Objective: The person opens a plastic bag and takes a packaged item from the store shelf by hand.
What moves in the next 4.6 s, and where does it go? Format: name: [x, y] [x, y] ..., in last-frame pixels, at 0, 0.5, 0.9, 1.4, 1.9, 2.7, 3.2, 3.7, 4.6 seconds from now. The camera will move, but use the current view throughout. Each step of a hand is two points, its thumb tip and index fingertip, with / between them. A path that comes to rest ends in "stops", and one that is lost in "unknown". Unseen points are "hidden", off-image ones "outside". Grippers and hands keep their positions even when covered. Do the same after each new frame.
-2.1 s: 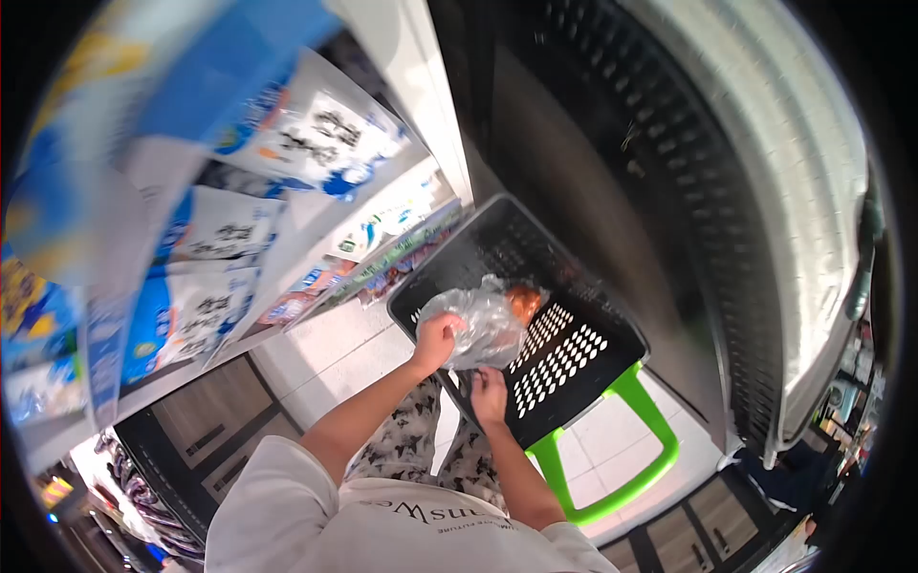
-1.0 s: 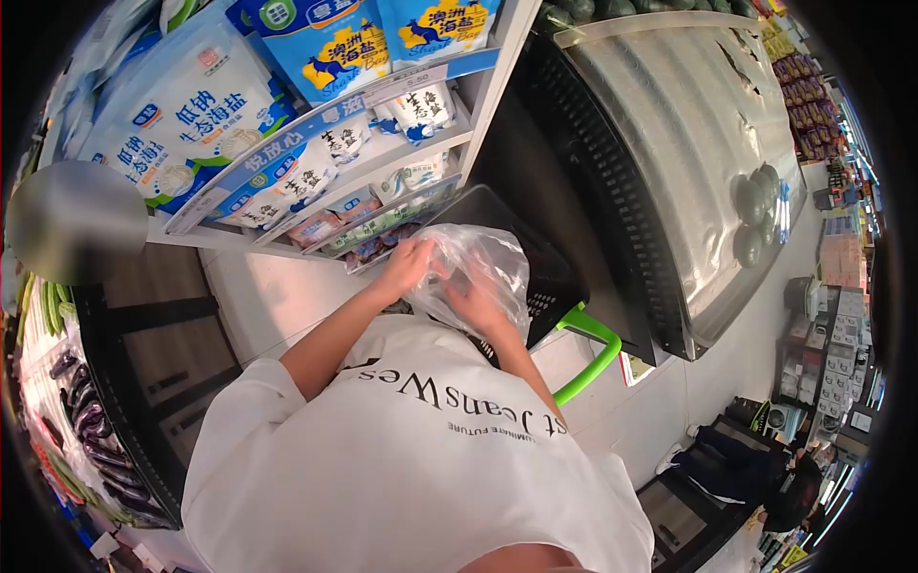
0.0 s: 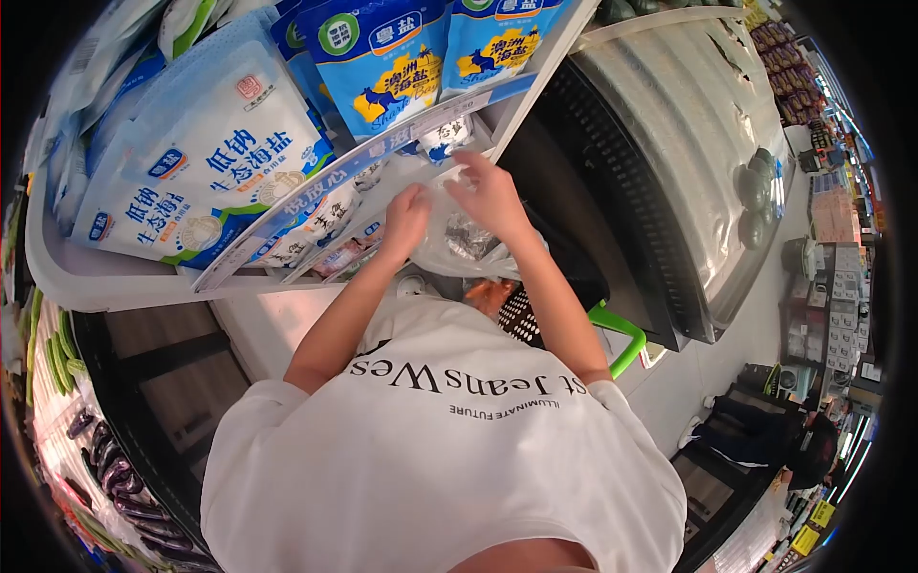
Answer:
clear plastic bag: [459, 236] [473, 193] [470, 209] [493, 294] [494, 310] [498, 303] [480, 300] [475, 290] [474, 290]
white salt pouch with blue top: [448, 138] [463, 155] [475, 170] [536, 197] [550, 210] [538, 193] [544, 200] [526, 226] [533, 248]
left hand: [425, 204]/[428, 195] [430, 142]/[418, 133] [433, 181]/[435, 160] [489, 231]/[490, 190] [495, 290]/[509, 235] [498, 263]/[506, 217] [483, 259]/[509, 231] [480, 231]/[506, 227] [473, 234]/[498, 257]
right hand: [449, 186]/[458, 155] [444, 119]/[450, 97] [472, 168]/[481, 153] [567, 205]/[564, 192] [524, 258]/[531, 234] [515, 265]/[532, 228] [547, 261]/[539, 243] [533, 263]/[550, 229] [542, 253]/[543, 242]

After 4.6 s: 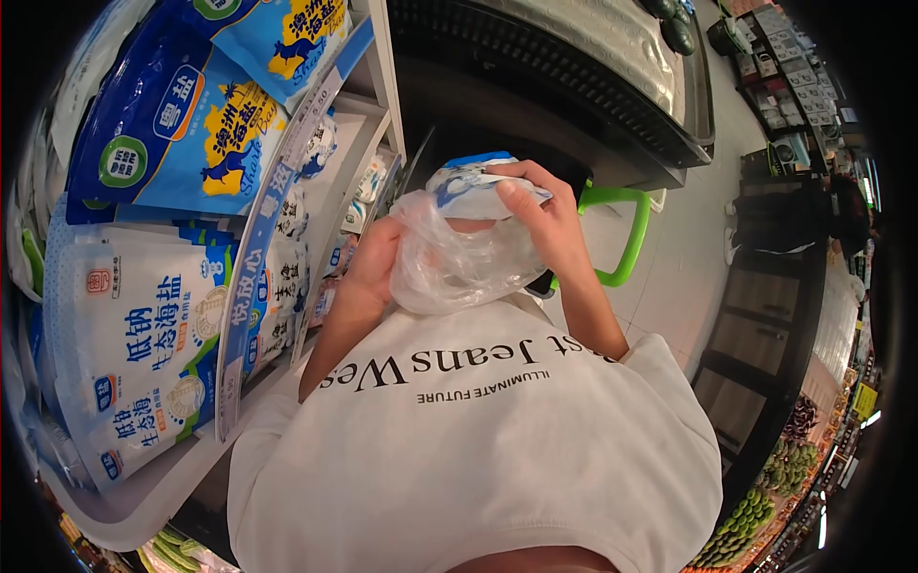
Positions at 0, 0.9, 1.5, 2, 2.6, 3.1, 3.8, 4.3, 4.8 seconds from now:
clear plastic bag: [456, 264] [464, 252] [373, 190] [417, 215] hidden hidden hidden hidden hidden
white salt pouch with blue top: [485, 186] [446, 120] [508, 157] [507, 162] [482, 164] [496, 180] [452, 166] [454, 169] [468, 169]
left hand: [418, 211]/[458, 216] [455, 229]/[447, 174] [475, 274]/[484, 261] [412, 204]/[417, 177] [479, 239]/[456, 179] [483, 253]/[467, 196] [426, 203]/[422, 174] [466, 238]/[431, 177] [474, 242]/[444, 181]
right hand: [497, 190]/[490, 176] [485, 183]/[532, 129] [532, 159]/[492, 142] [555, 149]/[505, 136] [539, 149]/[490, 147] [573, 114]/[535, 118] [516, 190]/[482, 196] [498, 201]/[481, 192] [482, 219]/[474, 199]

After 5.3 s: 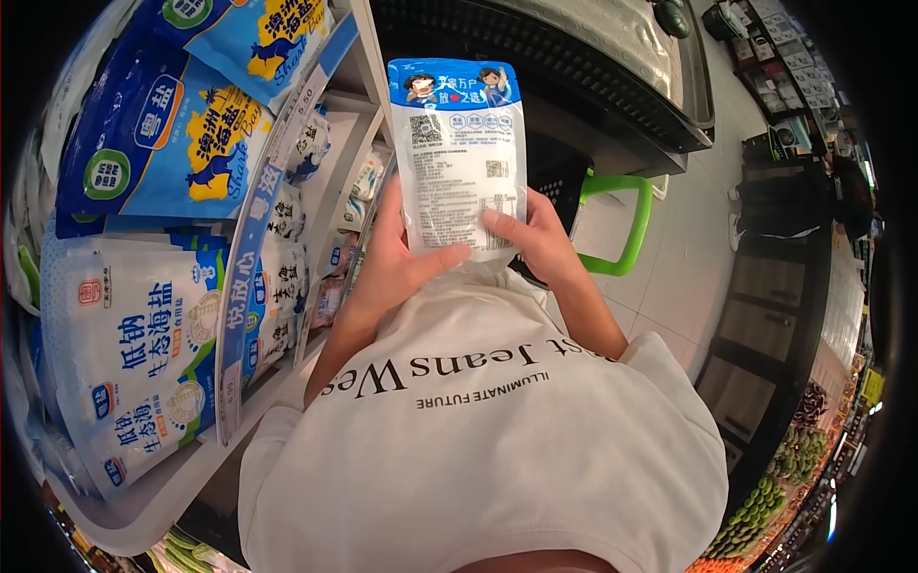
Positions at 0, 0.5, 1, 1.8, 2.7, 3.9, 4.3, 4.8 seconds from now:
clear plastic bag: [473, 275] [467, 275] [462, 282] [476, 280] [435, 117] [481, 147] [473, 170] [501, 190]
white salt pouch with blue top: [460, 162] [459, 171] [461, 174] [472, 162] [527, 164] [436, 144] [396, 147] [438, 172]
left hand: [466, 245]/[437, 167] [458, 239]/[434, 170] [451, 241]/[432, 173] [466, 252]/[441, 172] [425, 203]/[410, 162] [424, 176]/[421, 149] [382, 166]/[379, 151] [421, 179]/[406, 159]
right hand: [484, 215]/[474, 193] [479, 242]/[470, 191] [496, 242]/[471, 196] [501, 240]/[479, 199] [543, 168]/[533, 146] [456, 240]/[460, 178] [475, 243]/[463, 222] [436, 279]/[438, 278]

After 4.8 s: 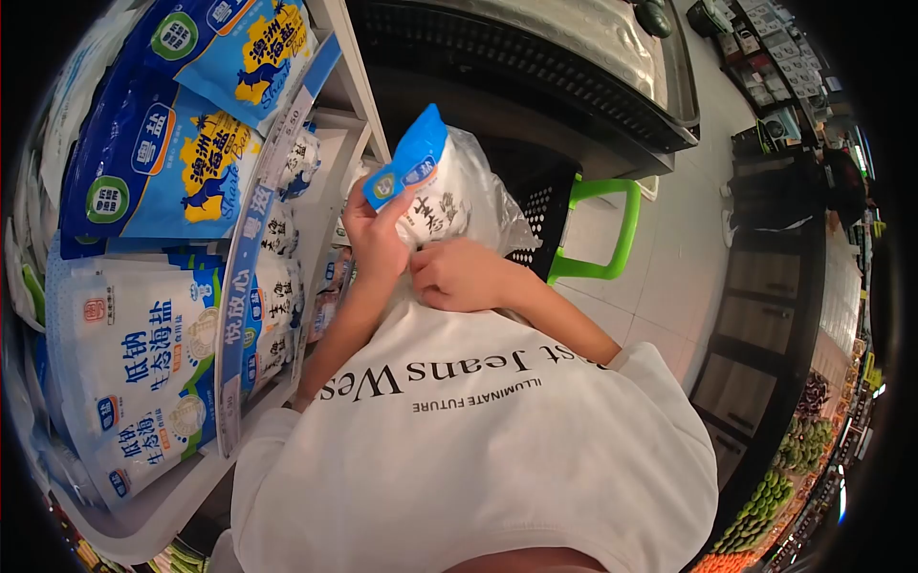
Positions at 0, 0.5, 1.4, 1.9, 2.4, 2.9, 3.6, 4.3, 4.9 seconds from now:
clear plastic bag: [485, 201] [471, 185] [414, 232] [403, 254] [385, 288] [335, 312] [350, 295] [340, 243] [432, 294]
white salt pouch with blue top: [423, 186] [428, 179] [412, 235] [406, 251] hidden hidden [361, 282] hidden hidden
white salt pouch with blue top: [280, 229] [280, 229] [280, 229] [274, 258] [270, 284] [267, 308] [304, 287] [425, 214] [373, 184]
left hand: [406, 194]/[391, 174] [416, 203]/[400, 193] [365, 235]/[364, 224] [376, 245]/[377, 236] [317, 259]/[321, 253] [283, 324]/[276, 332] [294, 314]/[294, 308] [349, 252]/[383, 223] [382, 255]/[380, 223]
right hand: [426, 290]/[428, 289] [445, 273]/[441, 273] [426, 279]/[433, 281] [408, 227]/[386, 210] [283, 293]/[262, 253] [279, 291]/[257, 247] [309, 257]/[311, 252] [418, 126]/[414, 144] [437, 194]/[414, 178]

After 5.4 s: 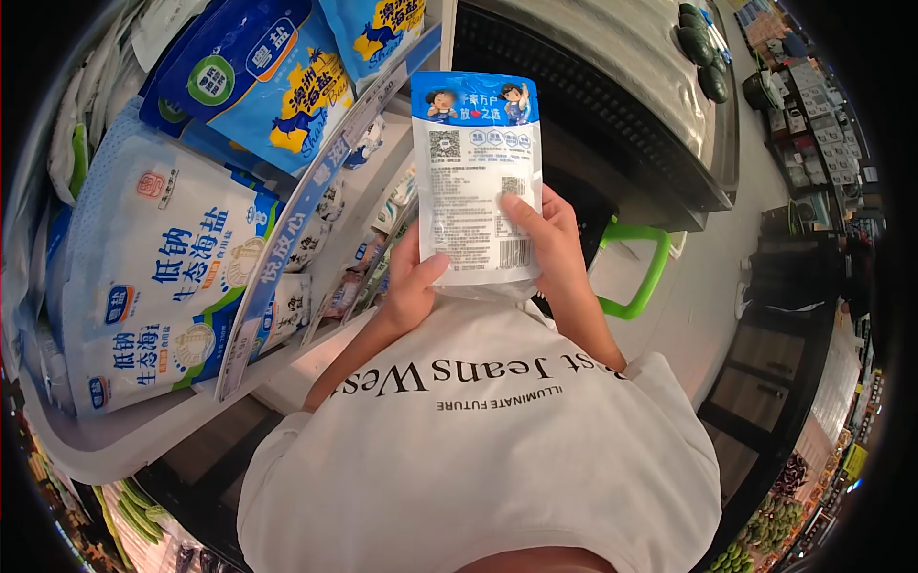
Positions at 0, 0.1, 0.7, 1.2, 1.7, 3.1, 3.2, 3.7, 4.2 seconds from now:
clear plastic bag: [488, 292] [490, 294] [491, 291] [488, 286] [479, 275] hidden hidden [491, 228] [484, 217]
white salt pouch with blue top: hidden hidden hidden [504, 281] [476, 276] hidden hidden hidden hidden
white salt pouch with blue top: [478, 179] [478, 181] [483, 185] [482, 209] [476, 223] [480, 221] [482, 219] [544, 215] [497, 236]
left hand: [448, 253]/[450, 208] [455, 250]/[455, 206] [455, 242]/[459, 206] [447, 227]/[457, 206] [434, 216]/[451, 228] [479, 245]/[477, 214] [480, 242]/[478, 212] [472, 222]/[464, 180] [462, 202]/[445, 170]
right hand: [505, 197]/[492, 184] [508, 197]/[495, 184] [521, 191]/[501, 184] [519, 192]/[493, 196] [506, 207]/[495, 217] [499, 215]/[493, 192] [503, 214]/[498, 192] [567, 217]/[564, 188] [495, 251]/[501, 230]

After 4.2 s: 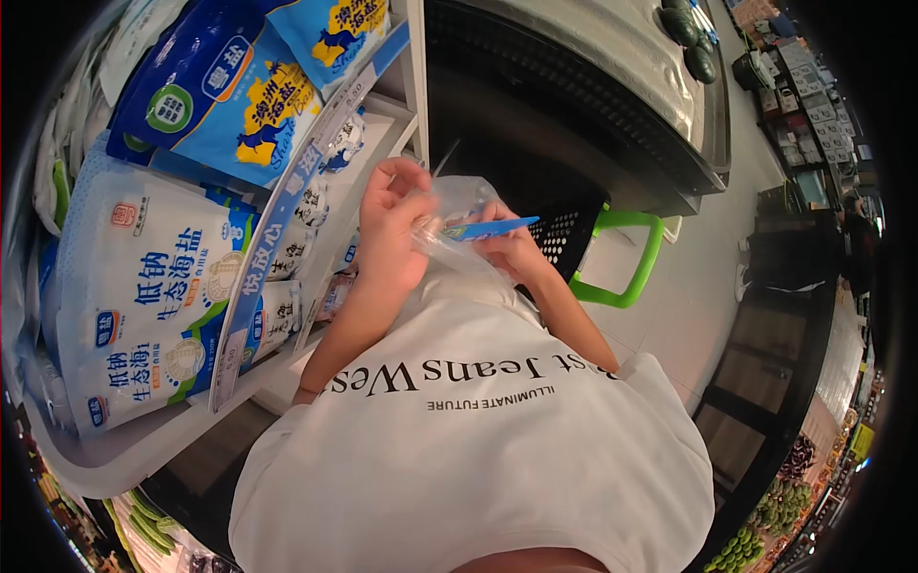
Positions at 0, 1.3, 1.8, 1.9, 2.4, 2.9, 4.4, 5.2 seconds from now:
clear plastic bag: [459, 215] [473, 249] [459, 250] [461, 247] [456, 229] [455, 221] [413, 154] [408, 152]
white salt pouch with blue top: hidden hidden [487, 235] [487, 234] [455, 226] [458, 215] hidden hidden
white salt pouch with blue top: [480, 232] [461, 257] [430, 236] [429, 235] [415, 236] hidden hidden hidden
blue and yellow salt pouch: [337, 29] [337, 29] [337, 29] [337, 29] [337, 29] [337, 29] outside outside
left hand: [435, 201]/[416, 170] [446, 240]/[439, 234] [394, 226]/[393, 221] [393, 224]/[395, 222] [391, 209]/[393, 219] [374, 173]/[387, 175] [344, 61]/[336, 48] [344, 51]/[330, 39]
right hand: [478, 247]/[483, 226] [506, 226]/[508, 227] [515, 196]/[542, 215] [527, 184]/[557, 205] [497, 157]/[530, 181] [474, 109]/[497, 116] [395, 6]/[391, 5] outside

